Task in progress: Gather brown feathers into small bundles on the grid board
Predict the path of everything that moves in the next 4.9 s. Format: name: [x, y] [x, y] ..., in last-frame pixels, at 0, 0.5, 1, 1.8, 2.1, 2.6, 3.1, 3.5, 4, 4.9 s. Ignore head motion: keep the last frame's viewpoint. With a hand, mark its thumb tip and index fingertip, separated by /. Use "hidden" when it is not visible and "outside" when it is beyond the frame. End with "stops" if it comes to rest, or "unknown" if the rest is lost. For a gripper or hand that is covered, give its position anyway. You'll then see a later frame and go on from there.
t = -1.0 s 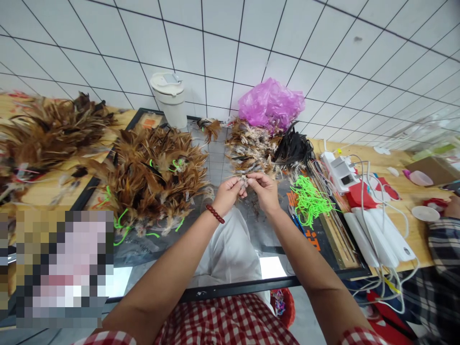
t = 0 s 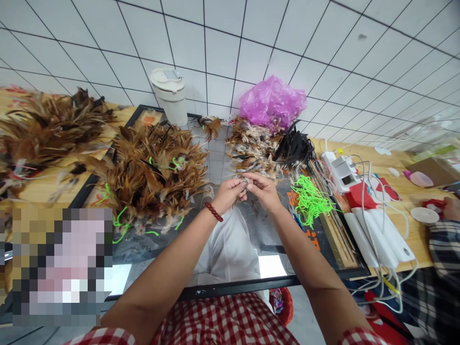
left hand: [250, 183]/[248, 190] [251, 183]/[248, 192] [251, 183]/[252, 189] [250, 183]/[250, 189] [247, 186]/[247, 195] [252, 191]/[247, 194] [250, 191]/[246, 191] [251, 191]/[246, 193] [251, 183]/[256, 184] [247, 177]/[250, 182]
right hand: [247, 186]/[244, 175] [249, 185]/[246, 182] [251, 179]/[251, 182] [250, 178]/[250, 181] [249, 179]/[248, 181] [249, 179]/[249, 181] [248, 182]/[247, 180] [250, 181]/[249, 183] [250, 180]/[249, 179] [252, 179]/[250, 182]

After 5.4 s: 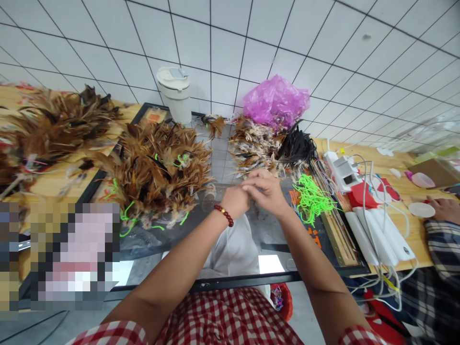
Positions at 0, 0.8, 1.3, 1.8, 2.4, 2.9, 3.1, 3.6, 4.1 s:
small brown feather bundle: [244, 182] [252, 180] [251, 178] [252, 180] [249, 184] [246, 184] [252, 189] [249, 195] [250, 188]
neon green string: hidden hidden [307, 184] [328, 183] [350, 184] [265, 182] [254, 187] [253, 188] [252, 190]
left hand: [251, 194]/[253, 195] [248, 183]/[250, 188] [247, 179]/[249, 184] [247, 178]/[248, 184] [246, 183]/[244, 191] [242, 182]/[239, 188] [250, 190]/[244, 195] [254, 197]/[246, 202] [245, 188]/[242, 196]
right hand: [244, 188]/[239, 187] [270, 215]/[271, 217] [310, 187]/[307, 187] [326, 183]/[322, 182] [363, 177]/[363, 182] [272, 177]/[273, 178] [261, 182]/[261, 181] [247, 198]/[243, 191] [261, 188]/[258, 180]

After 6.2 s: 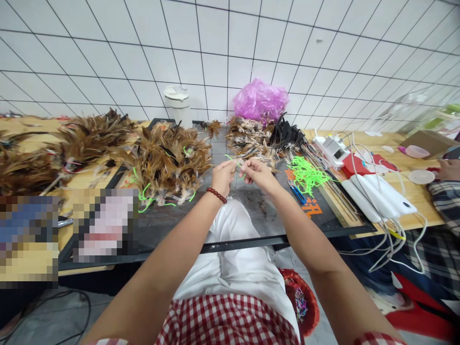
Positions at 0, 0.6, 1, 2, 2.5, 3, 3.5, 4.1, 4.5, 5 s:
neon green string: [234, 161] [249, 172] [250, 169] [241, 163] [241, 161] [243, 165] [247, 163] [241, 169] [242, 172] [244, 171]
left hand: [238, 161]/[237, 164] [247, 175]/[245, 179] [251, 171]/[248, 180] [245, 165]/[244, 165] [240, 163]/[244, 162] [242, 163]/[245, 162] [244, 165]/[244, 167] [242, 161]/[234, 164] [250, 172]/[245, 171] [246, 170]/[237, 165]
right hand: [239, 167]/[243, 170] [249, 162]/[254, 167] [249, 160]/[250, 164] [243, 169]/[248, 168] [241, 167]/[244, 168] [244, 166]/[246, 166] [256, 161]/[258, 162] [247, 171]/[248, 171] stops

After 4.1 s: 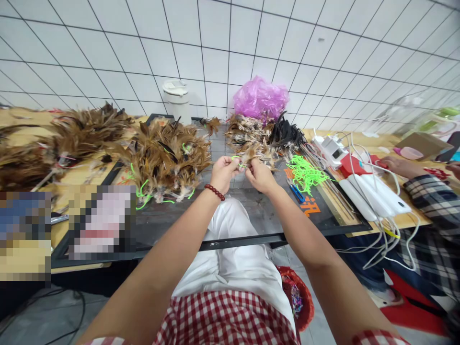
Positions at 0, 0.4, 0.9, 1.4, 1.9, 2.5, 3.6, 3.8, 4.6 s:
small brown feather bundle: [244, 159] [244, 159] [240, 158] [230, 154] [241, 157] [238, 156] [220, 134] [209, 135] [176, 138]
neon green string: [241, 167] [242, 170] [244, 169] [242, 162] [242, 169] [240, 167] [226, 153] hidden hidden
left hand: [242, 159]/[235, 162] [250, 170]/[245, 169] [246, 168]/[237, 163] [240, 164]/[229, 162] [247, 169]/[236, 166] [245, 167]/[235, 166] [225, 146]/[218, 146] unknown
right hand: [247, 169]/[248, 169] [246, 170]/[246, 169] [248, 169]/[247, 168] [255, 164]/[252, 155] [246, 171]/[244, 175] [247, 160]/[246, 169] [245, 167]/[245, 167] stops

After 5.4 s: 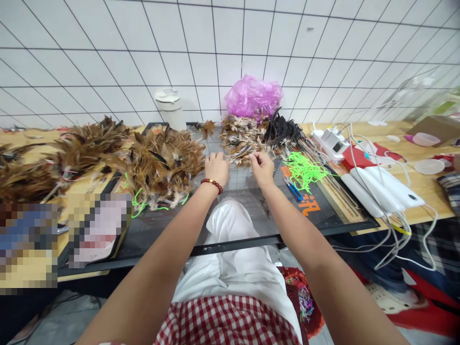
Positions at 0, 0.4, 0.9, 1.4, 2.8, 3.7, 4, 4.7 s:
small brown feather bundle: [251, 156] [240, 161] [245, 160] [241, 163] [239, 163] [238, 164] [238, 166] [238, 162]
left hand: [228, 168]/[232, 169] [241, 163]/[240, 166] [241, 165]/[239, 167] [234, 159]/[233, 162] [237, 165]/[236, 168] stops
right hand: [251, 155]/[249, 158] [239, 161]/[238, 162] [254, 153]/[252, 154] [260, 164]/[258, 164] [248, 164]/[245, 162] [244, 164]/[238, 163] [242, 168]/[236, 170] [237, 162]/[239, 161]

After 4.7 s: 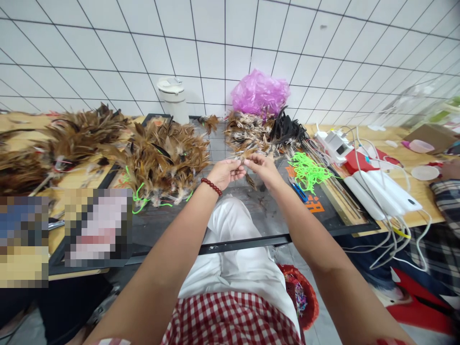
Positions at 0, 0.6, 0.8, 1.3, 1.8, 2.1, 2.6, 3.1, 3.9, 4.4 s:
small brown feather bundle: [245, 160] [241, 160] [241, 161] [227, 152] [232, 154] [232, 153] [242, 160] [247, 166] [251, 165] [255, 166]
single brown feather: [250, 180] [250, 180] [250, 180] [250, 180] [250, 180] [251, 179] [253, 164] hidden hidden hidden
left hand: [243, 162]/[242, 165] [244, 159]/[242, 159] [244, 159]/[243, 159] [229, 153]/[229, 154] [234, 154]/[235, 155] [235, 155]/[235, 155] [241, 158]/[241, 160] [251, 168]/[249, 171] [254, 169]/[250, 172] [257, 172]/[255, 174]
right hand: [245, 161]/[246, 159] [241, 163]/[242, 165] [240, 167]/[244, 170] [273, 173]/[281, 183] [312, 272]/[302, 267] [253, 177]/[252, 175] [255, 167]/[252, 168] [255, 169]/[249, 168] [253, 170]/[249, 169] [254, 166]/[251, 168]

